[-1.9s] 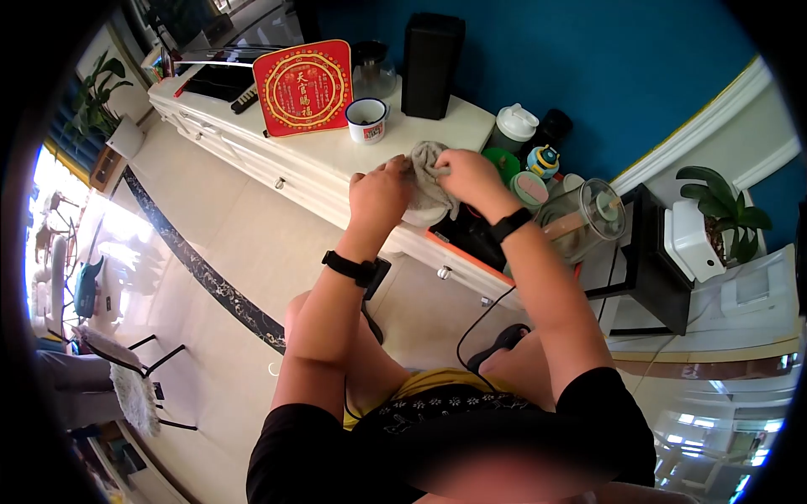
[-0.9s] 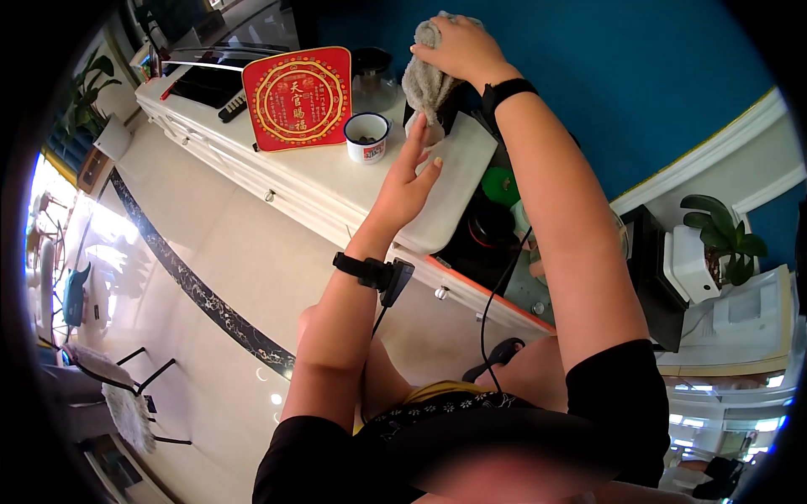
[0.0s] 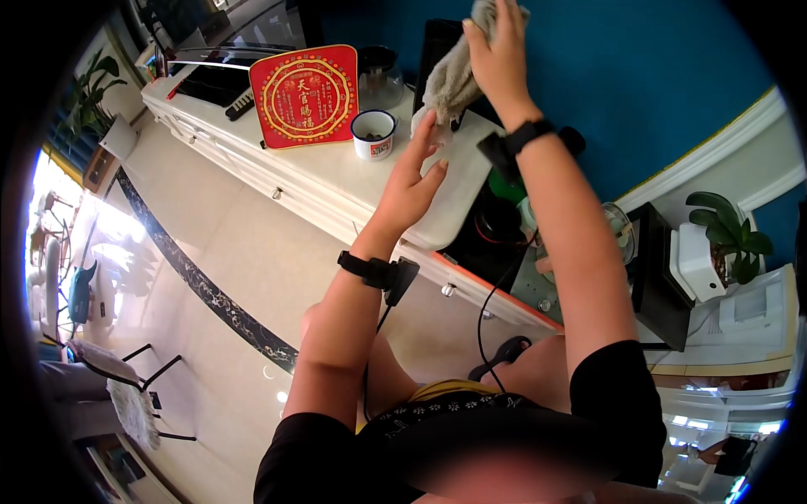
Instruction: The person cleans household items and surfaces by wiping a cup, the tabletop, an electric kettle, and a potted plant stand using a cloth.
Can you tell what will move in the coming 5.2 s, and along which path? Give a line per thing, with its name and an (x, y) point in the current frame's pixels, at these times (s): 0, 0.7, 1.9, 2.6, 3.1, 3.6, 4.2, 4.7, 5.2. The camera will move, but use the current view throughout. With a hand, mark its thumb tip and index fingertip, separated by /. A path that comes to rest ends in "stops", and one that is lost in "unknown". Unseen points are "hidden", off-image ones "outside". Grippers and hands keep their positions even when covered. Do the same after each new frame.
grey cleaning cloth: (454, 73) (434, 71) (456, 145) (435, 82) (442, 78) (445, 133) (446, 146) (434, 192) (433, 179)
black speaker box: (438, 57) (452, 86) (417, 123) (444, 88) (434, 65) (443, 72) stops
left hand: (444, 163)/(431, 112) (437, 157)/(420, 106) (426, 171)/(441, 165) (400, 151)/(406, 127) (406, 152)/(408, 122) (432, 175)/(420, 144) (429, 178)/(412, 146) (422, 218)/(413, 212) (431, 205)/(424, 163)
right hand: (473, 16)/outside (422, 44)/(423, 25) (442, 144)/(458, 70) (423, 48)/(429, 15) (450, 43)/(443, 12) (460, 89)/(475, 82) (407, 138)/(432, 121) (426, 209)/(423, 187) (453, 177)/(456, 171)

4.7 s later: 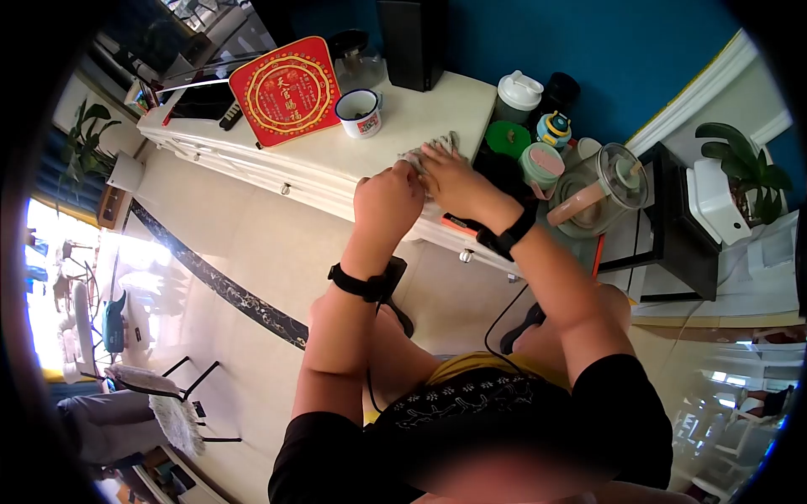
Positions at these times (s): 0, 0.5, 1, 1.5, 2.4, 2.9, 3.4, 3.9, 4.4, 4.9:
grey cleaning cloth: (426, 157) (426, 145) (436, 119) (435, 114) (437, 123) (441, 130) (433, 153) (432, 164) (439, 194) (532, 246)
left hand: (417, 184)/(408, 181) (426, 171)/(411, 131) (429, 160)/(406, 123) (436, 166)/(425, 132) (441, 183)/(442, 152) (425, 167)/(414, 131) (429, 205)/(412, 165) (429, 218)/(419, 166) (417, 205)/(431, 162) (507, 248)/(531, 214)
right hand: (421, 175)/(416, 155) (447, 141)/(450, 135) (434, 124)/(448, 115) (432, 109)/(458, 102) (441, 118)/(458, 81) (443, 130)/(436, 108) (431, 194)/(425, 175) (432, 202)/(435, 173) (449, 236)/(450, 201) (544, 271)/(542, 236)

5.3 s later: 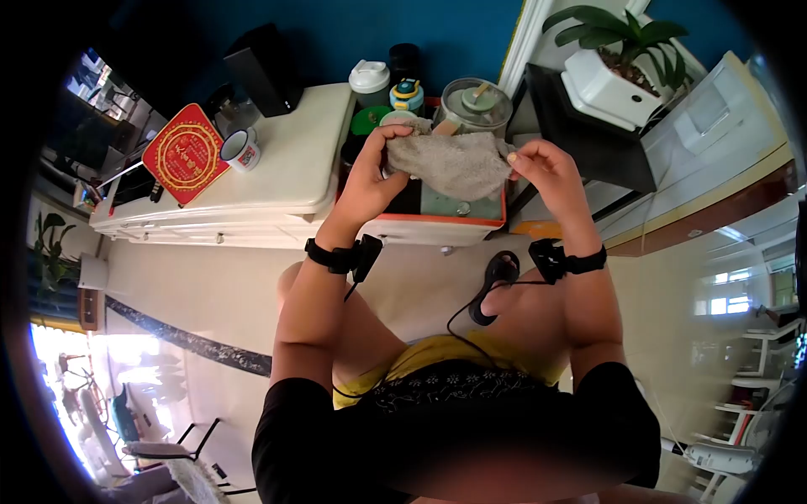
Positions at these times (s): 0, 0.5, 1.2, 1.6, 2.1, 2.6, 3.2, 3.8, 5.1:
grey cleaning cloth: (451, 163) (467, 158) (456, 143) (449, 142) (463, 144) (449, 150) (445, 146) stops
left hand: (405, 176)/(409, 132) (446, 145)/(432, 115) (449, 150)/(437, 122) (450, 151)/(441, 123) stops
right hand: (509, 161)/(509, 164) (508, 155)/(516, 141) (470, 122)/(469, 106) (452, 130)/(445, 100) (486, 135)/(474, 115) (458, 124)/(447, 103) (454, 125)/(443, 101) (456, 139)/(450, 111) (455, 129)/(450, 99)

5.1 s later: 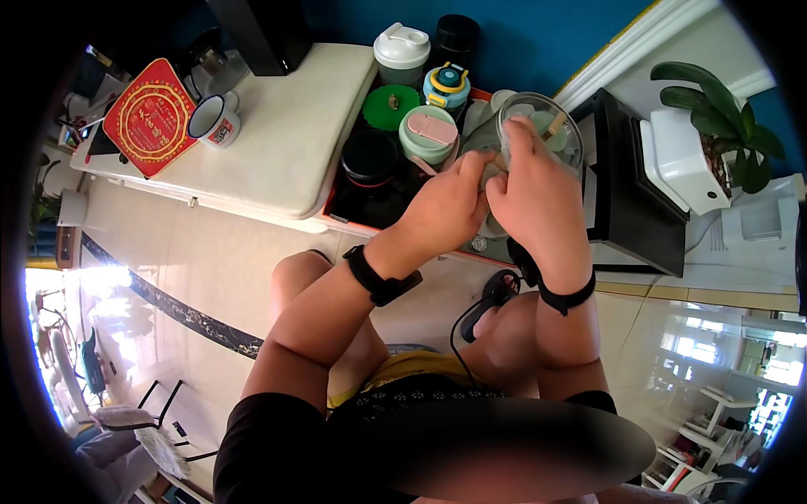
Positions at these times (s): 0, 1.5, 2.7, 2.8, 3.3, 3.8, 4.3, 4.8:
grey cleaning cloth: (492, 183) (523, 198) (550, 187) (553, 179) (541, 182) stops
right hand: (509, 170)/(516, 126) (566, 206)/(564, 165) (608, 148)/(613, 131) (594, 136)/(596, 112) (559, 135)/(564, 117) (554, 132)/(563, 118) (567, 135)/(560, 114) (568, 135)/(562, 113)

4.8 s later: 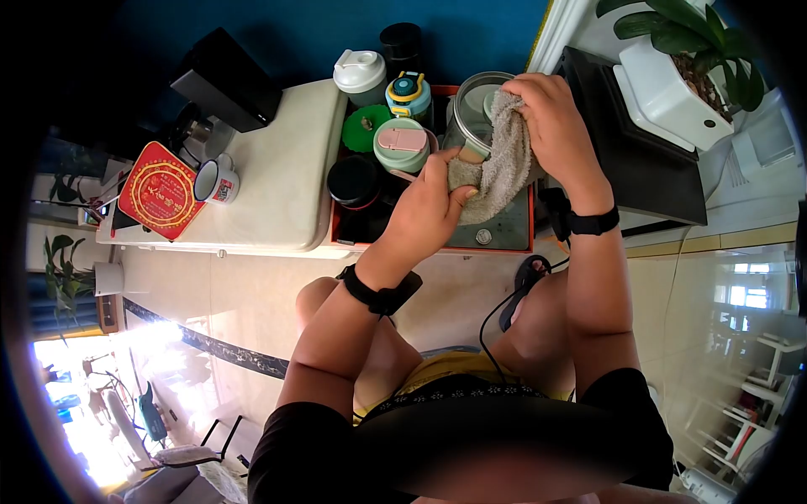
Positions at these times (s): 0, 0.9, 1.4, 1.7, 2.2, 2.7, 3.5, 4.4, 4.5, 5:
grey cleaning cloth: (504, 161) (506, 152) (501, 154) (505, 157) (510, 159) (508, 164) (506, 166) (535, 189) (531, 189) (526, 171)
glass kettle lid with green knob: (494, 108) (497, 90) (493, 110) (493, 101) (495, 100) (493, 110) (492, 112) (502, 113) stops
right hand: (524, 105)/(508, 86) (533, 92)/(517, 72) (519, 99)/(512, 84) (524, 96)/(511, 80) (531, 96)/(511, 80) (524, 101)/(506, 89) (523, 104)/(501, 92) (603, 163)/(605, 150) (602, 170)/(603, 155) (577, 124)/(589, 108)

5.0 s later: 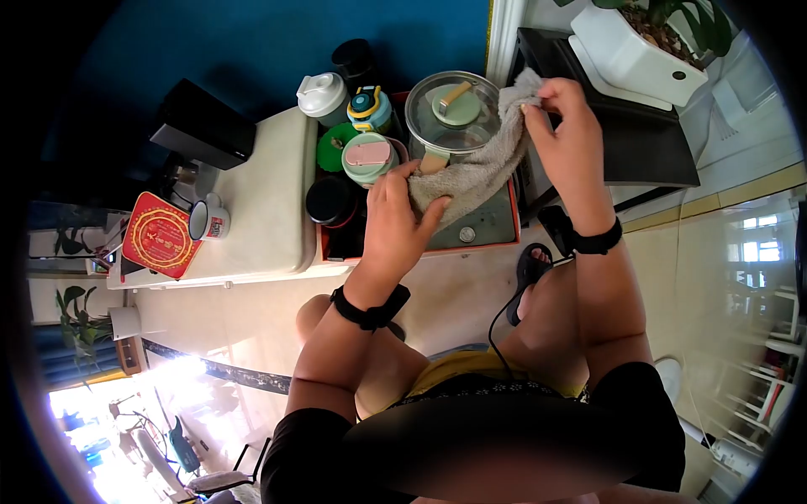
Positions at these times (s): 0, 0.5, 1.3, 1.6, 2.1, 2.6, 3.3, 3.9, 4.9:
grey cleaning cloth: (485, 164) (443, 177) (477, 192) (467, 225) (437, 244) (445, 230) (453, 224) (439, 228) (445, 221)
left hand: (443, 202)/(417, 165) (443, 201)/(417, 166) (432, 219)/(408, 188) (415, 241)/(404, 217) (401, 240)/(387, 223) (411, 230)/(388, 201) (430, 230)/(409, 200) (426, 221)/(398, 186) (438, 219)/(420, 200)
right hand: (531, 105)/(540, 86) (463, 176)/(455, 149) (538, 150)/(529, 137) (535, 190)/(524, 177) (503, 253)/(490, 243) (502, 223)/(497, 208) (481, 263)/(479, 223) (467, 236)/(463, 209) (458, 218)/(443, 180)

